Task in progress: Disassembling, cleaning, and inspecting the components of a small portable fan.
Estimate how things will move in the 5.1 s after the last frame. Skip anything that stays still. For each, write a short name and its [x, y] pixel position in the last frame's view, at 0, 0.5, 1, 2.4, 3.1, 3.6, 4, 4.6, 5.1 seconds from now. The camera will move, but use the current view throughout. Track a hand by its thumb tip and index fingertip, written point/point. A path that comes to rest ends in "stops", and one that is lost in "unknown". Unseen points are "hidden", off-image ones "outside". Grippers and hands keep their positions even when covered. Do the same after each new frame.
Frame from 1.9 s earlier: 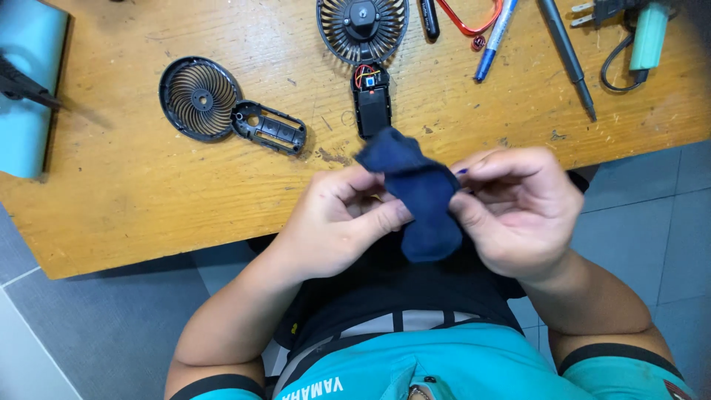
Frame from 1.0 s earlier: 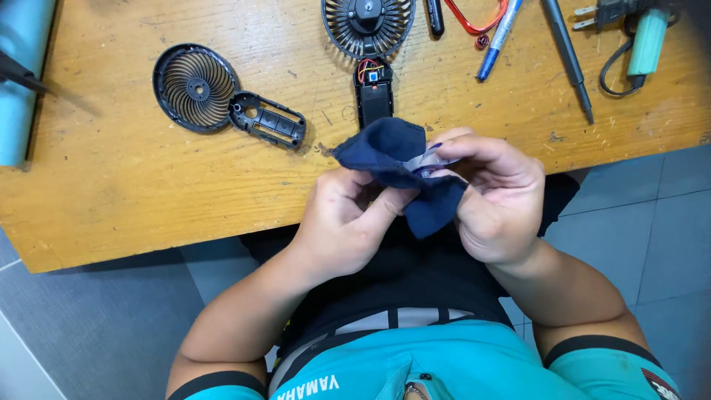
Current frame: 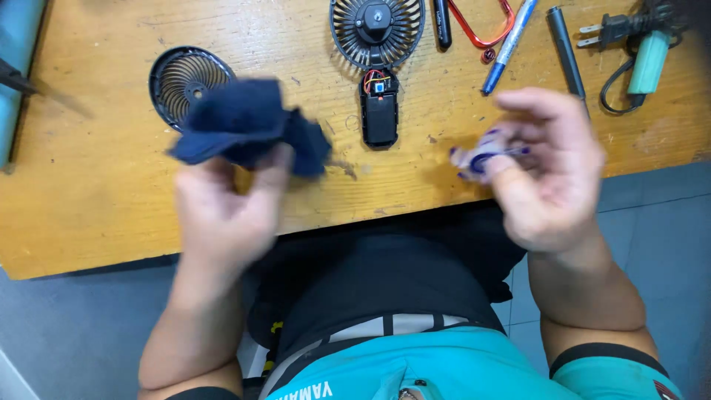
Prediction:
dark blue cloth: [247, 128] [223, 45] stops
clear fan propeller with blue markings: [485, 162] [429, 142] [379, 71] [379, 62] [376, 64] stops
left hand: [285, 157]/[280, 158] [228, 84]/[207, 107] [351, 71]/[356, 40] [376, 155]/[367, 115] [377, 157]/[366, 113] [376, 153]/[372, 114] [378, 152]/[373, 110] [375, 155]/[371, 113] [376, 163]/[374, 122]
right hand: [503, 154]/[508, 98] [445, 153]/[453, 80] [395, 87]/[405, 48] [399, 80]/[386, 46] [391, 81]/[382, 69] [413, 67]/[387, 45] [423, 63]/[392, 23] [460, 42]/[408, 0] [475, 45]/outside

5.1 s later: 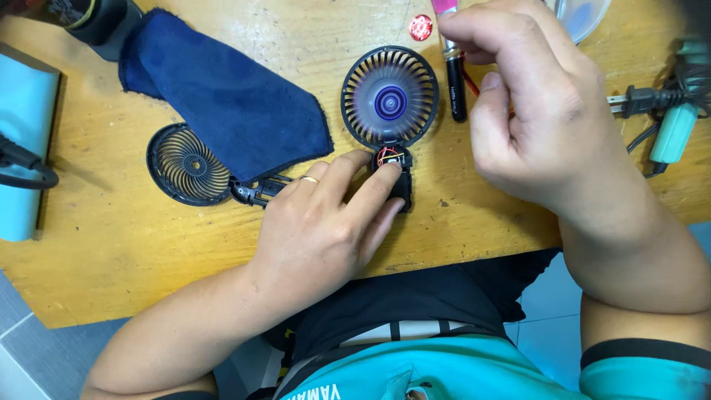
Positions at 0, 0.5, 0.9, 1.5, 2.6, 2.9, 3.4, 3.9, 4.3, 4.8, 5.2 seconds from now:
clear fan propeller with blue markings: [390, 102] [390, 102] [390, 102] [390, 102] [388, 101] [390, 102] [389, 99] [391, 100] [389, 101] [397, 96] [438, 85]
black portable fan body with exposed wiring: [391, 138] [391, 138] [391, 138] [391, 138] [391, 138] [391, 138] [391, 138] [391, 138] [391, 138] [391, 138] [363, 124]
left hand: [392, 198]/[390, 158] [389, 202]/[389, 162] [390, 202]/[390, 162] [387, 200]/[388, 159] [384, 158]/[368, 102] [379, 153]/[351, 116] [380, 150]/[354, 97] [378, 146]/[364, 97] [379, 152]/[366, 98] [376, 152]/[363, 99] [348, 135]/[332, 91]
right hand: [504, 80]/[451, 23] [487, 81]/[445, 28] [483, 86]/[437, 27] [486, 95]/[432, 47] [421, 100]/[399, 55] [423, 98]/[404, 58] [397, 121]/[375, 73] [391, 111]/[374, 84] [395, 108]/[373, 83] [407, 110]/[379, 75] [439, 102]/[443, 69]

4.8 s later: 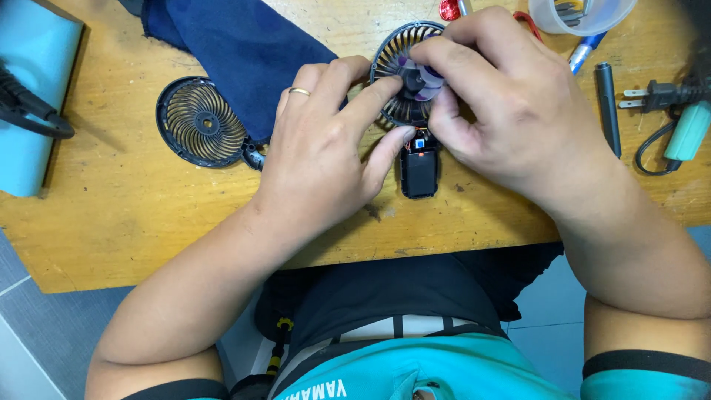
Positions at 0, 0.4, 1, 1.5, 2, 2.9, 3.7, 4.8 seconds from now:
clear fan propeller with blue markings: [429, 73] [473, 61] [453, 123] stops
black portable fan body with exposed wiring: [418, 116] [394, 101] [390, 52] stops
blue and grey marker pen: [575, 62] [575, 62] [575, 62] [600, 112] [625, 264] [590, 207] [550, 205] [621, 191]
blue marker cap with clip: hidden hidden hidden hidden [467, 255] [433, 247] [423, 218] [489, 219]
left hand: [401, 132]/[394, 76] [376, 112]/[365, 65] [409, 176]/[409, 137] [409, 175]/[426, 150] [472, 272]/[456, 273] [437, 264]/[436, 271] [419, 220]/[405, 229] [463, 227]/[432, 146]
right hand: [436, 91]/[413, 52] [469, 82]/[480, 44] [493, 152]/[476, 138] [535, 141]/[549, 128] [536, 257]/[491, 235] [502, 171]/[509, 165] [485, 191]/[488, 175] [528, 165]/[562, 160]

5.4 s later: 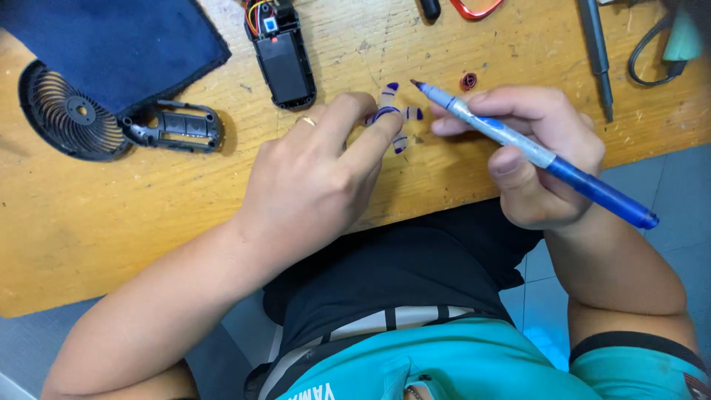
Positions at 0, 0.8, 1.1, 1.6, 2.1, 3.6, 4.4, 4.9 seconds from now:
clear fan propeller with blue markings: [389, 118] [387, 122] [386, 120] [384, 118] [374, 112] [360, 107] stops
blue and grey marker pen: [531, 151] [525, 189] [527, 175] [530, 181] [526, 153] [518, 148] [521, 144] [523, 140]
blue marker cap with clip: [625, 208] [604, 250] [609, 231] [617, 241] [611, 205] [612, 191] [618, 186] [620, 180]
left hand: [373, 137]/[389, 105] [372, 152]/[389, 115] [371, 151]/[390, 114] [371, 144]/[387, 108] [373, 133]/[373, 96] [357, 133]/[360, 96] [358, 129]/[359, 94] [353, 128]/[359, 94]
right hand: [492, 154]/[486, 98] [450, 171]/[482, 136] [451, 165]/[465, 135] [441, 145]/[464, 133] [438, 128]/[456, 102] [427, 122]/[443, 112] [425, 120]/[441, 113] [425, 117]/[440, 106]

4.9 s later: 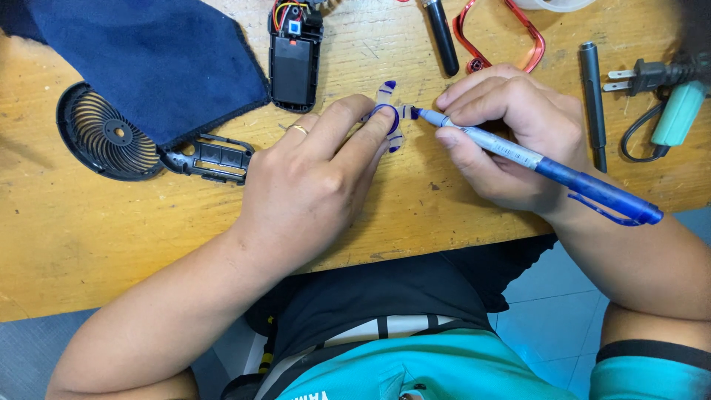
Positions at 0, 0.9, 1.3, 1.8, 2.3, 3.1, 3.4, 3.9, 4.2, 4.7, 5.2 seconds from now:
blue and grey marker pen: [531, 161] [532, 162] [534, 164] [537, 166] [547, 163] [545, 165] [541, 166] [541, 166] [543, 163] stops
blue marker cap with clip: [620, 203] [623, 205] [622, 208] [628, 207] [638, 200] [637, 202] [631, 203] [630, 206] [631, 204] [633, 201] [635, 198]
right hand: [439, 132]/[456, 123] [443, 129]/[460, 124] [440, 134]/[460, 128] [438, 137]/[457, 134] [445, 134]/[462, 133] [443, 136]/[462, 134] [441, 135]/[460, 132] [439, 134]/[460, 130] [441, 133]/[461, 127] [443, 136]/[464, 137] [447, 133]/[467, 133]

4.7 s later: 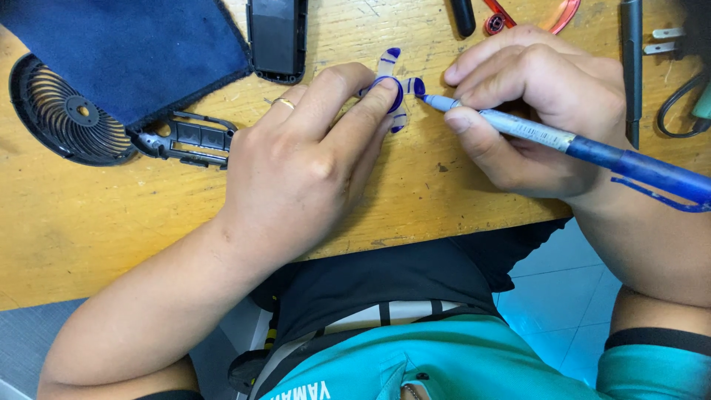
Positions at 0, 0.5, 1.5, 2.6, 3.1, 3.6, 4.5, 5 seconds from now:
blue and grey marker pen: [563, 141] [568, 137] [564, 135] [571, 135] [587, 132] [566, 154] [565, 148] [563, 146]
blue marker cap with clip: [670, 181] [672, 178] [670, 174] [674, 181] [687, 171] [666, 200] [662, 197] [661, 194]
left hand: [379, 110]/[385, 80] [380, 112]/[386, 81] [378, 113]/[384, 81] [377, 112]/[385, 83] [365, 121]/[384, 85] [379, 116]/[387, 84] [370, 123]/[384, 84] [371, 126]/[385, 83]
right hand: [448, 109]/[473, 110] [454, 105]/[477, 104] [447, 104]/[472, 102] [454, 99]/[477, 101] [472, 105]/[501, 92] [447, 118]/[476, 113] [444, 111]/[473, 109] [445, 110]/[474, 107]

